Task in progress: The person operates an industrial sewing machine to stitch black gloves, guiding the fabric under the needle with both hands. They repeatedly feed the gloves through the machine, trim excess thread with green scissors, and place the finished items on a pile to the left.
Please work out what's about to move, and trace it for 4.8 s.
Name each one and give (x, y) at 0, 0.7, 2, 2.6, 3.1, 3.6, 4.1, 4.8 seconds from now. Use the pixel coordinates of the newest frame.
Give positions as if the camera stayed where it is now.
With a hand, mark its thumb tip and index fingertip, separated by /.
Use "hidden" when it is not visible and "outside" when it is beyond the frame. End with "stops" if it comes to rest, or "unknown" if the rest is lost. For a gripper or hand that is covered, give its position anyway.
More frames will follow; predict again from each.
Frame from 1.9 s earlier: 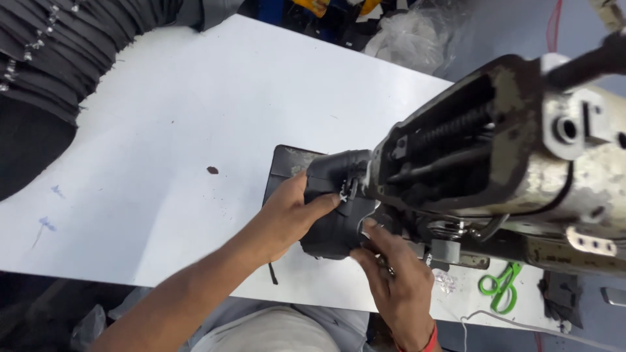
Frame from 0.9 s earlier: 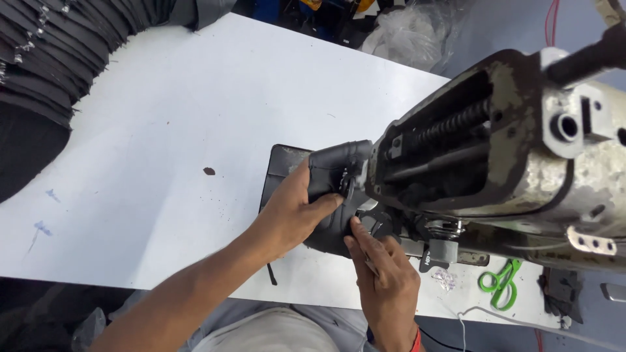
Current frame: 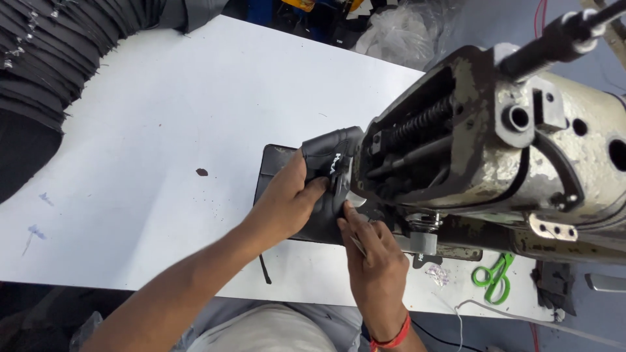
black fabric upper with HRX logo and pull strap: (328, 186) (326, 197) (318, 204) (322, 204) (319, 203) (335, 195) (325, 188) (327, 167)
left hand: (325, 182)/(329, 156) (312, 187)/(293, 221) (328, 197)/(333, 181) (328, 193)/(335, 175) (327, 200)/(334, 166) (327, 211)/(327, 172) (328, 184)/(342, 148) (345, 163)/(354, 145)
right hand: (342, 226)/(348, 204) (364, 227)/(378, 204) (365, 234)/(354, 194) (364, 231)/(356, 196) (365, 228)/(354, 201) (374, 209)/(363, 190) (379, 218)/(368, 197) (376, 223)/(370, 203)

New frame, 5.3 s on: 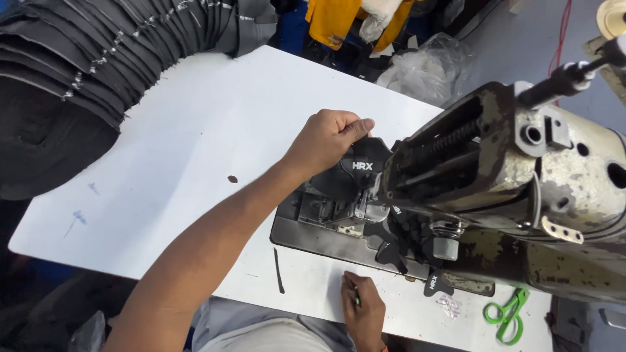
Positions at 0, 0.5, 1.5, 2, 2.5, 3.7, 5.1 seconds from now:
black fabric upper with pull strap: hidden hidden (42, 145) (79, 202) (116, 261) (333, 323) (362, 298)
small green thread snips: (354, 293) (354, 293) hidden hidden hidden (426, 331) (409, 323)
left hand: (373, 124)/(363, 143) (371, 137)/(353, 153) (8, 185)/(1, 186) unknown
right hand: (346, 283)/(350, 274) (343, 283)/(348, 273) (373, 218)/(373, 203) (375, 223)/(381, 204) (422, 231)/(409, 232) (407, 323)/(399, 321) (371, 306)/(378, 293)

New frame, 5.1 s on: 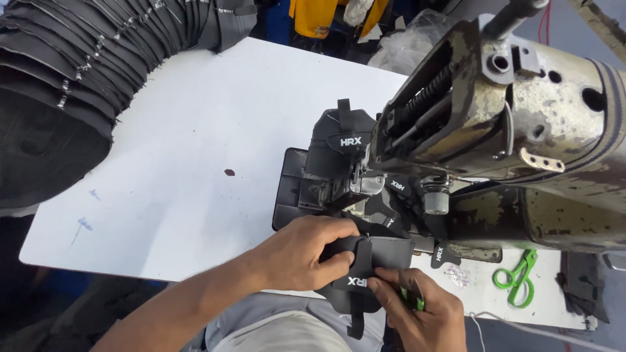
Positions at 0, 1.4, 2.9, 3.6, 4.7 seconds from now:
small green thread snips: (413, 295) (404, 259) (402, 256) (406, 256) (406, 254)
left hand: (353, 259)/(352, 249) (361, 257)/(350, 243) (355, 259)/(340, 244) (354, 271)/(341, 251) (347, 272)/(339, 251)
right hand: (373, 283)/(380, 270) (365, 269)/(387, 242) (364, 272)/(383, 243) stops

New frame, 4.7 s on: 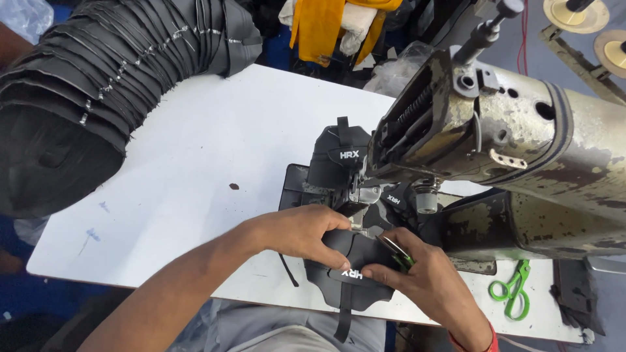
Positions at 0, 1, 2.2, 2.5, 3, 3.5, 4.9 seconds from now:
black fabric upper with pull strap: (350, 274) (349, 271) (350, 269) (346, 275) (342, 263) (343, 235) (344, 203)
small black HRX logo patch: (352, 270) (350, 268) (351, 265) (347, 271) (341, 259) (342, 232) (343, 196)
small green thread snips: (400, 254) (397, 253) (398, 249) (400, 257) (392, 247) (392, 215) hidden
left hand: (344, 270)/(337, 253) (343, 262)/(332, 252) (350, 258)/(341, 253) (346, 264)/(330, 260) (343, 242)/(328, 250) (343, 212)/(335, 221) (334, 186)/(338, 188)
right hand: (363, 269)/(379, 241) (360, 269)/(377, 242) (361, 266)/(380, 240) (368, 277)/(386, 253) (360, 262)/(383, 233) (371, 243)/(371, 217) (362, 202)/(368, 196)

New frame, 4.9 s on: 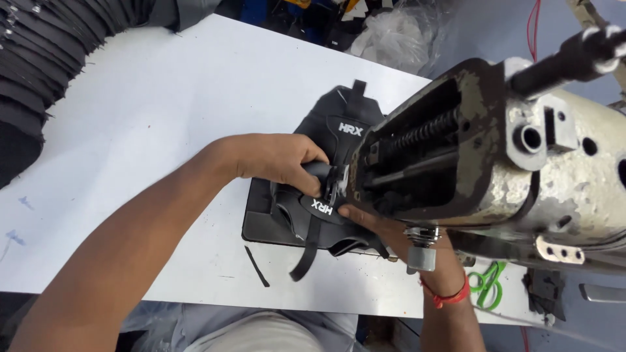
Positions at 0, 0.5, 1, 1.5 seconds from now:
small black HRX logo patch: (323, 205) (323, 204) (320, 208) (322, 190)
left hand: (312, 196)/(317, 193) (298, 187)/(288, 147) (322, 219)/(304, 179) (320, 203)/(326, 161)
right hand: (344, 213)/(352, 202) (344, 217)/(354, 202) (342, 222)/(351, 210) (354, 217)/(370, 213)

